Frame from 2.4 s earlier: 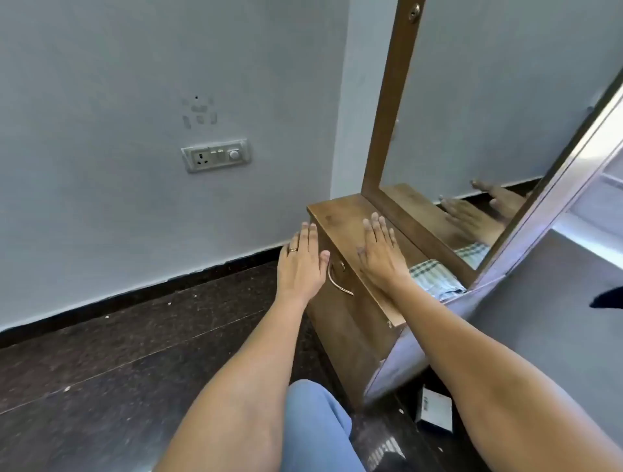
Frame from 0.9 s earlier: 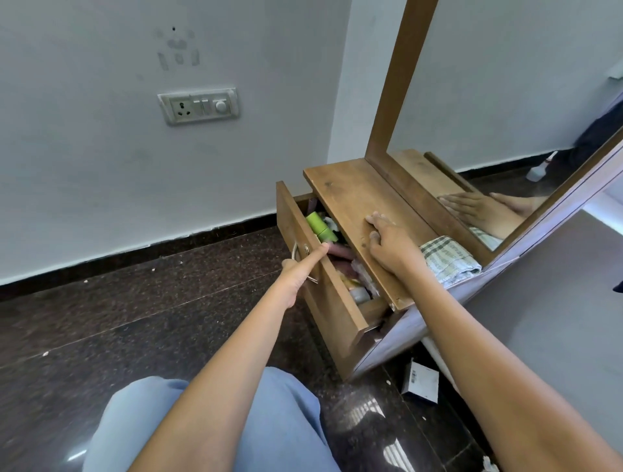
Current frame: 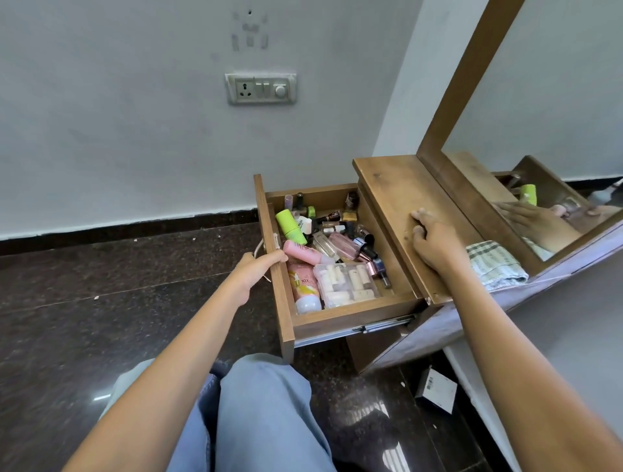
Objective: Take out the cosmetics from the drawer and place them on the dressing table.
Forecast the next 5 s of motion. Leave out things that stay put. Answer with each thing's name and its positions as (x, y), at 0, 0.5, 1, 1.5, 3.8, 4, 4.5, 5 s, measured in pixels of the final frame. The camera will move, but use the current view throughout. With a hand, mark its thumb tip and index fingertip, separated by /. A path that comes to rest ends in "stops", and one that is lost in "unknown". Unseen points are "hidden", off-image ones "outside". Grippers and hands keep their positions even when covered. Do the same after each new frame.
pink perfume bottle: (345, 245) (345, 245) (338, 241) (335, 221) (425, 152) stops
clear perfume bottle: (326, 248) (326, 248) (326, 248) (326, 248) (326, 248) (329, 242) (331, 240) (340, 241)
left hand: (290, 252)/(262, 256) (288, 244)/(246, 233) (286, 235)/(256, 217) (286, 236)/(256, 217) (295, 234)/(260, 217) stops
right hand: (420, 227)/(414, 211) (418, 222)/(411, 215) (353, 244)/(350, 238) (341, 218)/(346, 221) (339, 229)/(335, 234) (332, 249)/(337, 246) (335, 235)/(345, 234) (334, 234)/(344, 226)

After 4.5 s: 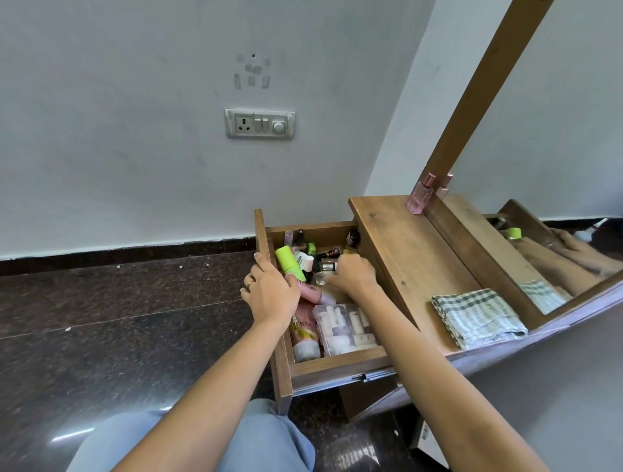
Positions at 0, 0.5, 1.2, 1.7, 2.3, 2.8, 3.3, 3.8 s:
rose-gold perfume cap: hidden hidden hidden (372, 312) hidden hidden (350, 253) (341, 262)
right hand: (329, 275)/(340, 274) (329, 274)/(340, 266) (377, 302)/(376, 294) (378, 322)/(379, 315) (372, 302)/(373, 287) (368, 306)/(366, 297) (359, 254)/(350, 243) (337, 273)/(340, 254)

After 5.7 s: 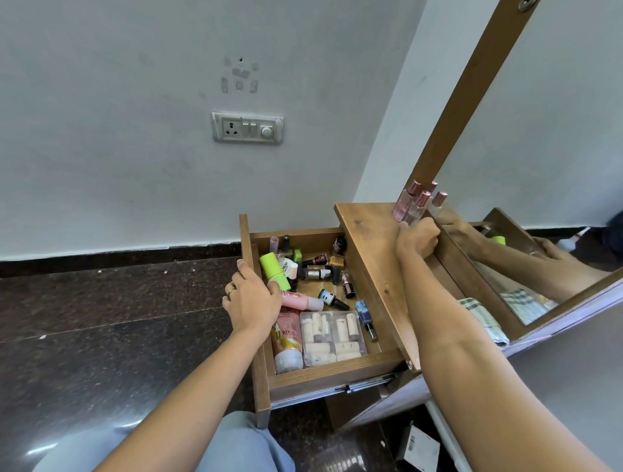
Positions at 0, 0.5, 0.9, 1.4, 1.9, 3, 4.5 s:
pink bottle with white cap: (300, 302) (300, 302) (300, 302) (300, 302) (299, 301) (393, 215) (424, 222)
left hand: (272, 281)/(238, 261) (272, 281)/(238, 261) (272, 281)/(238, 261) (273, 280)/(239, 261) (271, 280)/(239, 261) (258, 282)/(230, 264) (259, 280)/(233, 266)

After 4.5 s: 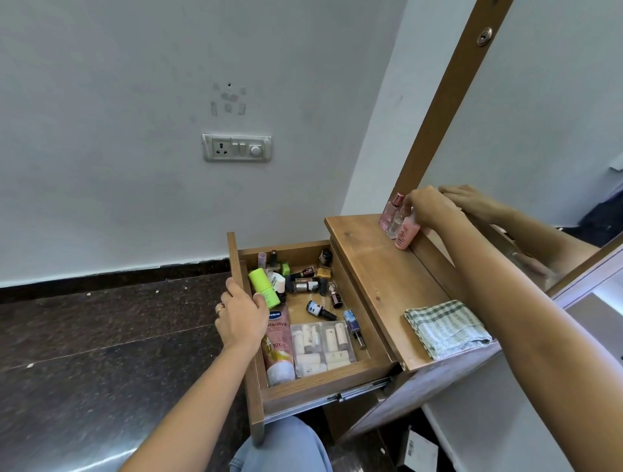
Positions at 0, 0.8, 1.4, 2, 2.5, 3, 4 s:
light blue nail polish with black cap: (319, 310) (319, 310) (310, 307) (366, 214) (368, 217) (375, 215) (378, 209)
right hand: (419, 211)/(407, 211) (400, 209)/(388, 203) (320, 306)/(318, 302) (373, 211)/(375, 205) (380, 211)/(378, 211) (381, 207)/(375, 199) (329, 234)/(326, 236)

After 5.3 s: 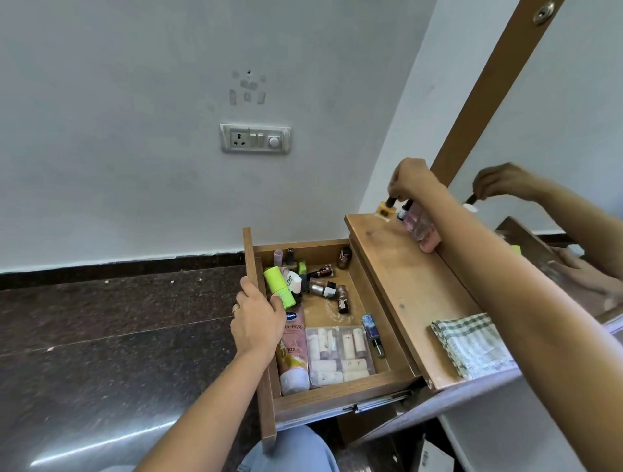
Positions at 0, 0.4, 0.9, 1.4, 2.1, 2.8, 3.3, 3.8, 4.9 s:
yellow nail polish with black cap: (386, 209) (395, 214) stops
pale gold nail polish with black cap: (290, 259) (290, 259) (290, 259) (290, 259) (290, 259) (295, 262) (343, 222) (408, 225) (408, 225)
right hand: (395, 191)/(397, 189) (411, 189)/(406, 190) (415, 188)/(410, 184) (331, 264)/(332, 259) (340, 256)/(338, 245) (295, 260)/(292, 248) (353, 212)/(359, 203) (424, 206)/(424, 196) (302, 290)/(307, 276)

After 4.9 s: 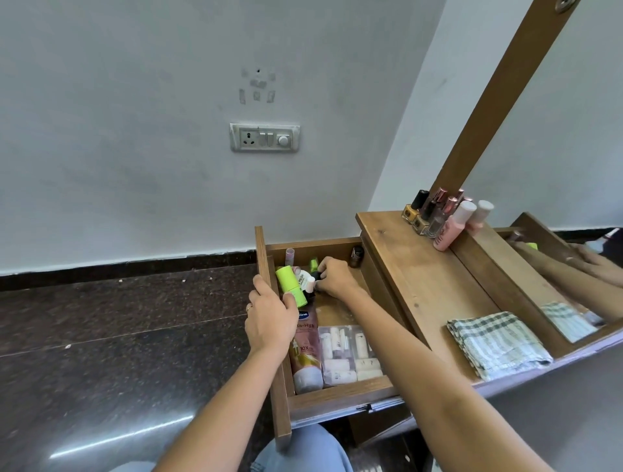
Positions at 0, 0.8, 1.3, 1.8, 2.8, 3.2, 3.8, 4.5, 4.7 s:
green nail polish with black cap: (314, 266) (320, 267) (315, 266) (394, 225) (432, 236) stops
lime green cosmetic stick: (291, 286) (291, 286) (291, 286) (291, 286) (291, 286) (291, 286) (291, 272) (400, 209) (402, 207)
right hand: (314, 288)/(319, 275) (312, 276)/(322, 277) (322, 263)/(320, 256) (399, 207)/(412, 203) (451, 208)/(446, 204) (302, 277)/(308, 273) (282, 280)/(301, 272) (392, 216)/(403, 219) (395, 214)/(407, 216)

